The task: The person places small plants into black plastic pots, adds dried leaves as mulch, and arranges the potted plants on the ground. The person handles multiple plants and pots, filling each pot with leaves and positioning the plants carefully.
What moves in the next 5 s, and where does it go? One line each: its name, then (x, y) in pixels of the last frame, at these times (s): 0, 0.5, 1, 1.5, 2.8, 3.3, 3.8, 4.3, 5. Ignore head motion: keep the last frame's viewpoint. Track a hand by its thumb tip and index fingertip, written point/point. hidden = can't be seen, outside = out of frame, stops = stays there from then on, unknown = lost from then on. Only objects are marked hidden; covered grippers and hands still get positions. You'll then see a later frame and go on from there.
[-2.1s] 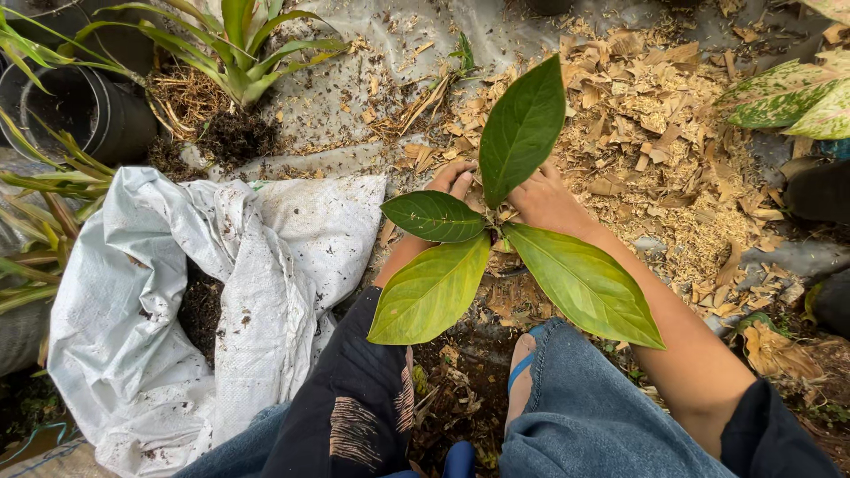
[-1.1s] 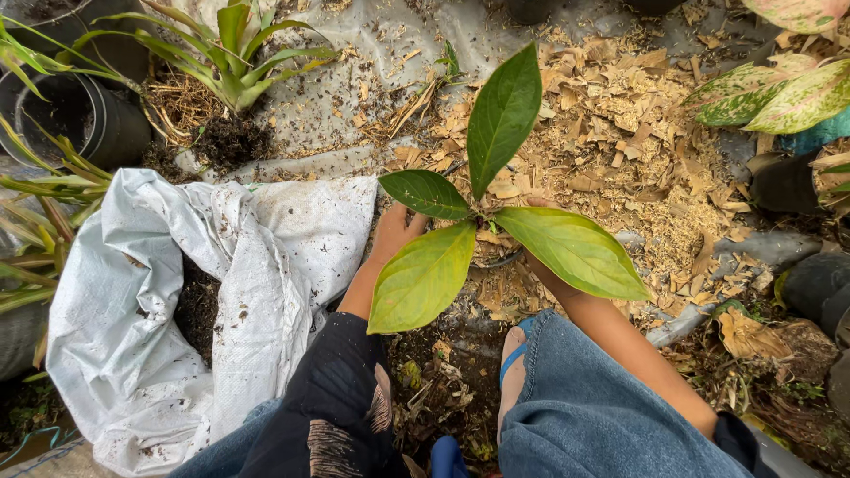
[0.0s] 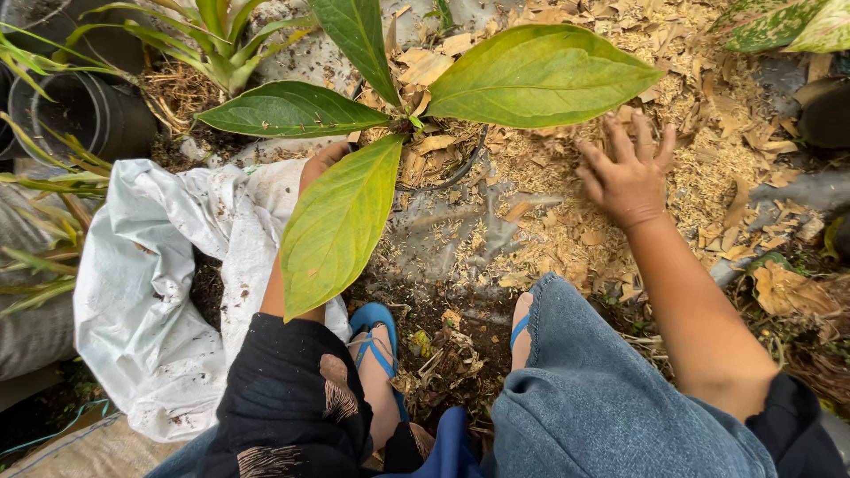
four-leaf plant in black pot: (412, 130) (459, 157) (467, 167) (493, 173) (503, 160) (503, 162) (498, 162) (506, 159) (496, 157)
handful of dried leaves: hidden hidden hidden hidden hidden hidden (616, 109) (602, 198) (492, 188)
left hand: (367, 157)/(377, 145) (410, 178)/(420, 175) (418, 186)/(427, 180) (451, 194)/(452, 199) (482, 185)/(474, 138) (485, 199)/(461, 157) (449, 179)/(432, 162) (479, 196)/(455, 183) (486, 200)/(449, 175)
right hand: (572, 180)/(568, 152) (594, 193)/(598, 171) (569, 228)/(558, 210) (593, 225)/(588, 192) (521, 174)/(513, 149) (529, 181)/(524, 149) (586, 129)/(607, 82) (586, 173)/(600, 148) (509, 221)/(510, 189)

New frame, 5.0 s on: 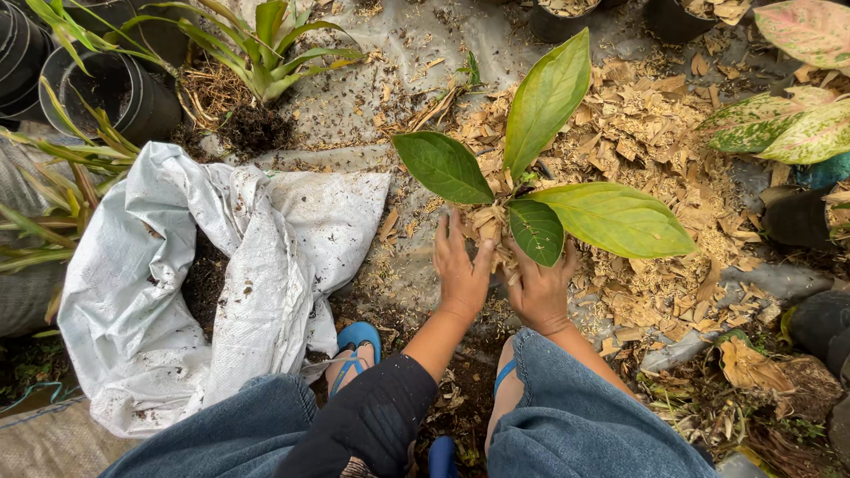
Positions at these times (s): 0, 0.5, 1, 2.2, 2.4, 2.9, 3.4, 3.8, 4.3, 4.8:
thin green stem: hidden hidden (526, 191) (594, 197) (639, 216) (671, 254) (701, 290) stops
left hand: (486, 241)/(454, 212) (494, 240)/(479, 212) (495, 241)/(480, 213) (494, 242)/(477, 212) (490, 239)/(472, 208) (482, 231)/(464, 208) (487, 241)/(464, 204) (482, 233)/(469, 198) (486, 217)/(490, 166) (451, 216)/(437, 179)
right hand: (506, 264)/(512, 234) (549, 257)/(554, 234) (536, 189)/(529, 180) (618, 186)/(631, 180) (690, 211)/(703, 205) (787, 315)/(814, 293) (522, 283)/(532, 244) (499, 251)/(511, 219) (510, 214)/(505, 183) (627, 183)/(614, 161)

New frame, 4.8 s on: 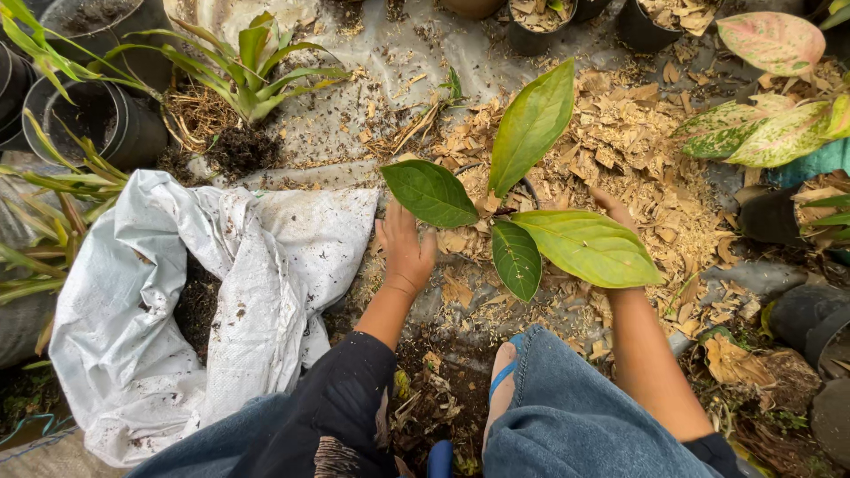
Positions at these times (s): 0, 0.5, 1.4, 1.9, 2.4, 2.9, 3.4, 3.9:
four-leaf plant in black pot: (489, 215) (490, 217) (487, 221) (465, 218) (450, 217) (453, 217) stops
left hand: (438, 231)/(423, 195) (473, 249)/(437, 219) (456, 242)/(417, 218) (424, 205)/(422, 180) (415, 240)/(417, 230) (466, 260)/(428, 228) (461, 264)/(445, 226) (423, 236)/(407, 222)
right hand: (605, 194)/(593, 173) (507, 206)/(491, 204) (585, 165)/(568, 155) (522, 233)/(526, 209) (542, 255)/(541, 228) (513, 237)/(513, 222) (475, 263)/(474, 229) (495, 239)/(500, 209)

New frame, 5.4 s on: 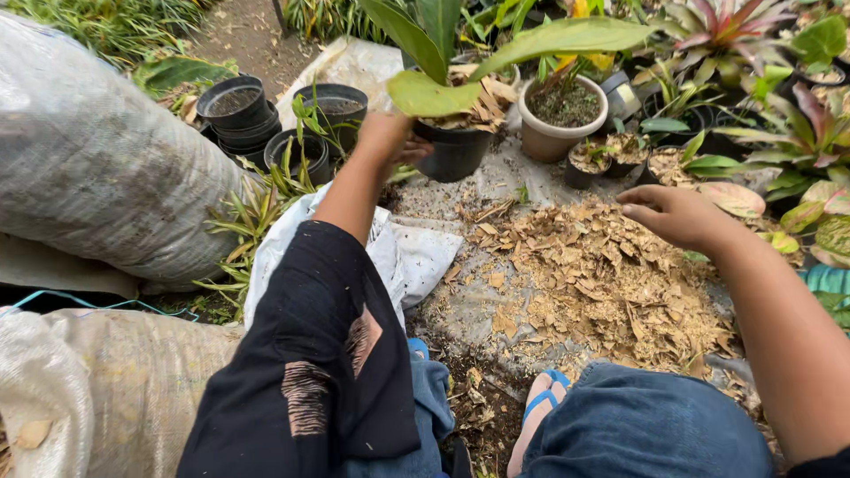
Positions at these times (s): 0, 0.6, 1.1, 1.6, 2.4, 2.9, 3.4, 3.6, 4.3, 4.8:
four-leaf plant in black pot: (452, 126) (422, 89) (405, 85) (410, 92) (412, 105) stops
thin green stem: hidden hidden hidden hidden hidden hidden hidden hidden (682, 335) (707, 340)
left hand: (411, 105)/(419, 122) (402, 80)/(405, 87) (387, 72)/(389, 76) (401, 85)/(406, 93) unknown
right hand: (626, 214)/(622, 201) (494, 204)/(493, 200) (477, 194)/(480, 176) (477, 200)/(480, 181) (481, 207)/(483, 186) (498, 185)/(490, 172) (605, 320)/(594, 308) (554, 346)/(541, 337) (659, 349)/(667, 348) (695, 353)/(706, 355)

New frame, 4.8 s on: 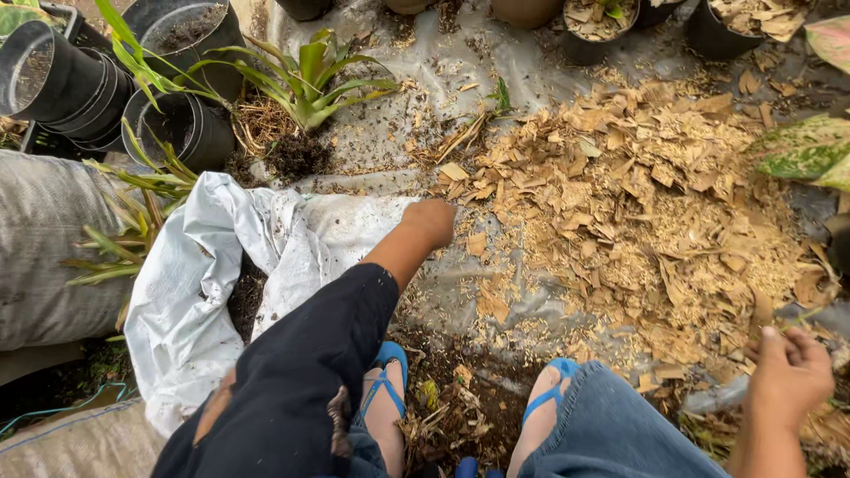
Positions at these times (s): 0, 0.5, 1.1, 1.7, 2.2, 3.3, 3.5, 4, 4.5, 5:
small green plant cutting: (465, 133) (476, 124) (481, 135) (535, 210) (545, 227) (588, 250) (599, 241) (623, 246) (735, 297) (809, 439)
thin green stem: (794, 325) (750, 334) hidden hidden hidden hidden hidden hidden hidden hidden
left hand: (447, 224)/(450, 218) (461, 131)/(467, 120) (473, 175)/(482, 166) (523, 245)/(532, 231) (546, 254)/(549, 241) (578, 277)/(578, 258) (596, 277)/(599, 252) (612, 275)/(616, 257) (700, 344)/(717, 321) (728, 463)/(758, 446)
right hand: (769, 327)/(785, 327) (745, 344)/(751, 335) (626, 256)/(613, 245) (552, 235)/(551, 221) (554, 267)/(557, 252) (581, 283)/(596, 273) (602, 288)/(614, 282) (634, 297)/(643, 285) outside outside

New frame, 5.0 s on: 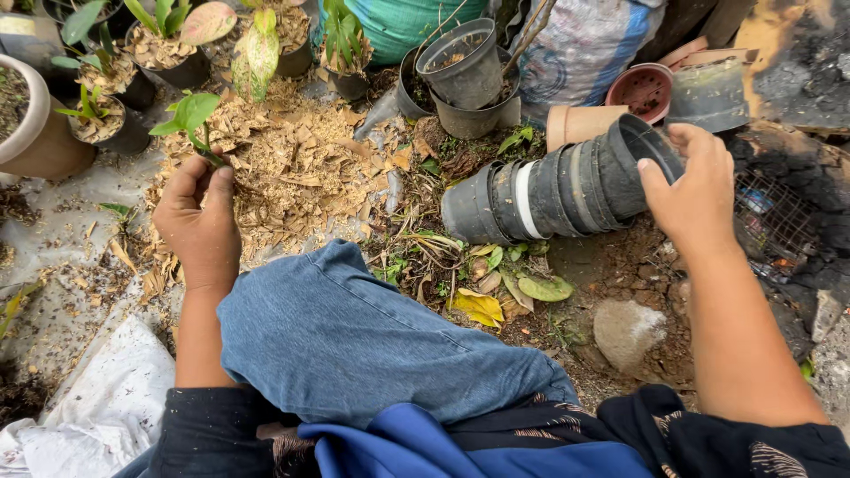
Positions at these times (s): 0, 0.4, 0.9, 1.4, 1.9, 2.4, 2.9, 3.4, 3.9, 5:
small green plant cutting: (195, 130) (180, 141) (169, 144) (173, 147) (178, 148) (181, 151) (180, 147) (114, 154) (24, 212) (73, 268)
small black plastic pot: (707, 96) (707, 96) (707, 96) (707, 96) (707, 96) (707, 96) (702, 101) (654, 36) (247, 154) (242, 259)
left hand: (224, 170)/(216, 153) (212, 184)/(204, 167) (208, 184)/(200, 168) (214, 185)/(204, 169) (216, 184)/(207, 169) (216, 188)/(209, 175) (215, 184)/(206, 169) (163, 186)/(150, 171) (87, 238)/(71, 227) (111, 272)/(101, 267)
right hand: (636, 169)/(660, 141) (607, 197)/(640, 165) (586, 219)/(557, 222) (586, 224)/(557, 221) (597, 224)/(569, 221) (546, 221)/(595, 212) (713, 121)/(706, 119) (653, 90)/(654, 83) (295, 171)/(282, 168) (264, 210)/(243, 210)

